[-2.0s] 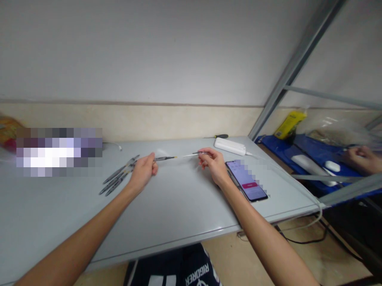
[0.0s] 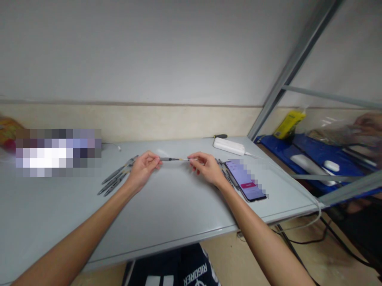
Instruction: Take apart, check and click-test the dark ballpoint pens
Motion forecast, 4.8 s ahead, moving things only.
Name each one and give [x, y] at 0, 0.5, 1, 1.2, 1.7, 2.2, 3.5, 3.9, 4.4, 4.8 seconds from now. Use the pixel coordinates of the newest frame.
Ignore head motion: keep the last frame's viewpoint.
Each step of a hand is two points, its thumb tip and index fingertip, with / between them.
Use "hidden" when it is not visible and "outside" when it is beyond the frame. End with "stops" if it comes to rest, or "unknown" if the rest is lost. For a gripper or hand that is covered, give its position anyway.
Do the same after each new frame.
dark ballpoint pen: [177, 160] [177, 161] [178, 161] [177, 160] [178, 162] [178, 162] [180, 163] [182, 167] [183, 164] [185, 168]
left hand: [162, 159]/[157, 160] [163, 161]/[159, 161] [163, 161]/[158, 163] [163, 160]/[157, 163] [165, 161]/[160, 164] [165, 160]/[163, 167] [167, 162]/[167, 164] [171, 170]/[169, 175] [172, 167]/[170, 175] [166, 162]/[168, 165]
right hand: [190, 159]/[189, 159] [191, 158]/[189, 156] [191, 157]/[190, 166] [189, 160]/[188, 158] [189, 158]/[191, 170] [185, 165]/[186, 159] [187, 163]/[193, 173] [187, 162]/[193, 173] [189, 156]/[188, 163] [201, 137]/[194, 151]

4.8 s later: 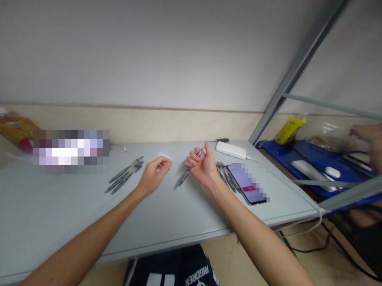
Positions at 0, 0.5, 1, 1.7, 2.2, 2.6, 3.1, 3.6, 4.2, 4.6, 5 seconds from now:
dark ballpoint pen: [189, 169] [192, 170] [195, 168] [199, 168] [203, 166] [201, 168] [198, 175] [203, 175] [208, 176] [211, 176] [211, 176]
left hand: [171, 163]/[172, 167] [166, 165]/[167, 164] [165, 166]/[166, 166] [165, 167]/[166, 169] [165, 167]/[167, 168] [165, 168]/[167, 168] [165, 168]/[168, 167] [165, 169]/[168, 169] [165, 169]/[168, 169] [156, 165]/[158, 160] [146, 165]/[146, 162]
right hand: [204, 140]/[198, 153] [209, 143]/[207, 151] [206, 142]/[205, 147] [208, 143]/[206, 145] [212, 142]/[210, 143] [209, 143]/[208, 145] [194, 153]/[189, 154] [197, 164]/[197, 164] [202, 164]/[205, 160] [186, 172]/[187, 169] [181, 179]/[178, 179]

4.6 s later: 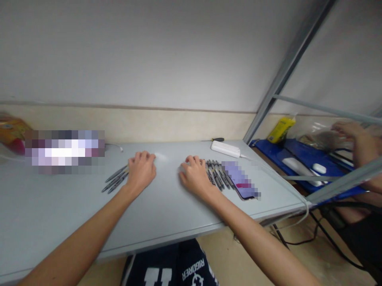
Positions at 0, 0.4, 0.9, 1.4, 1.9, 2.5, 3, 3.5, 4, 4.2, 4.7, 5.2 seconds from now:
dark ballpoint pen: [121, 180] [121, 180] [141, 172] [170, 176] [177, 163] [176, 167] [175, 175] [175, 171] [177, 171] [178, 171] [182, 166] [179, 163]
left hand: [153, 164]/[155, 160] [143, 165]/[143, 161] [156, 164]/[158, 162] [174, 169]/[173, 165] [168, 165]/[168, 164] [171, 171]/[172, 168] [172, 175]/[167, 181] [170, 173]/[167, 175] [173, 174]/[170, 175] [172, 172]/[171, 176] [166, 165]/[167, 165] [165, 161]/[165, 164]
right hand: [183, 171]/[183, 168] [177, 177]/[175, 177] [179, 175]/[176, 176] [173, 176]/[175, 174] [186, 163]/[190, 155] [181, 171]/[183, 173] [176, 172]/[181, 175] [180, 173]/[180, 172] [181, 172]/[181, 171] [182, 172]/[180, 171] [187, 167]/[187, 163] [189, 164]/[188, 164]

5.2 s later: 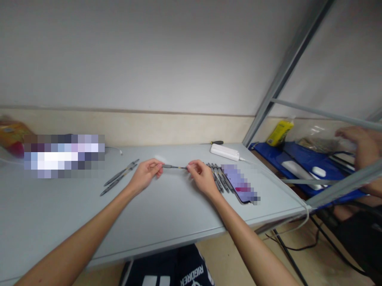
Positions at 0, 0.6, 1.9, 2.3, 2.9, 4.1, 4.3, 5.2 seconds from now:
left hand: [164, 165]/[163, 167] [163, 164]/[163, 165] [153, 158]/[153, 168] unknown
right hand: [187, 168]/[187, 168] [188, 168]/[187, 164] [198, 163]/[197, 159] [197, 163]/[197, 160] [193, 166]/[192, 164] [191, 164]/[190, 171] [188, 167]/[189, 163] [185, 170]/[187, 178]

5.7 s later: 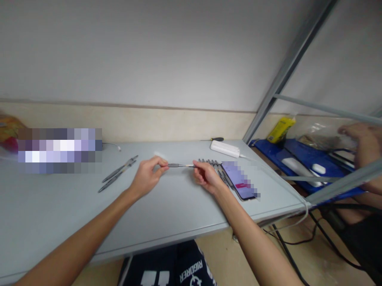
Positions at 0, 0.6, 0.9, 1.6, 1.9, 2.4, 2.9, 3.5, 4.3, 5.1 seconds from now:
dark ballpoint pen: [182, 165] [181, 164] [183, 165] [205, 156] [207, 155] [207, 157] [207, 155] [204, 156] hidden hidden
dark ballpoint pen: [116, 177] [116, 177] [116, 177] [116, 177] [116, 177] [116, 177] [116, 177] [116, 177] [114, 178] [144, 172]
left hand: [167, 167]/[165, 169] [166, 166]/[162, 166] [165, 168]/[167, 172] [170, 173]/[171, 170] [166, 169]/[165, 171] [165, 169]/[164, 173] [165, 170]/[164, 173] [162, 168]/[162, 167] [137, 165]/[137, 161] [154, 167]/[159, 166]
right hand: [193, 161]/[196, 173] [189, 162]/[191, 166] [192, 164]/[198, 169] [219, 133]/[213, 139] [212, 130]/[214, 139] [210, 130]/[213, 141] [213, 130]/[215, 141] [207, 132]/[204, 139] [195, 166]/[194, 162] [181, 172]/[177, 170]

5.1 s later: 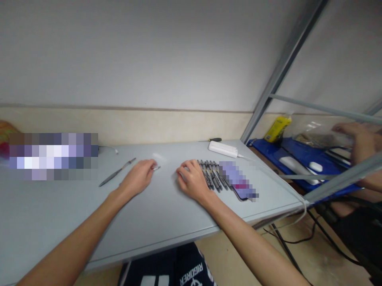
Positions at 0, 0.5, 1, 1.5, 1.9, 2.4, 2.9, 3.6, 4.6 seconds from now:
dark ballpoint pen: [142, 175] [167, 172] [175, 165] [174, 169] [167, 178] [168, 179] [174, 171] [177, 169] [177, 166]
left hand: [152, 169]/[157, 169] [169, 174]/[171, 172] [159, 167]/[163, 164] [167, 173]/[174, 167] [159, 175]/[161, 179] [162, 181]/[163, 185] [171, 175]/[171, 173] [166, 165]/[167, 166] [161, 162]/[158, 166]
right hand: [179, 174]/[176, 172] [181, 167]/[181, 173] [188, 162]/[188, 161] [174, 173]/[179, 180] [168, 180]/[173, 181] [175, 176]/[175, 178] [179, 170]/[181, 171] [177, 170]/[181, 173] [186, 165]/[184, 168]

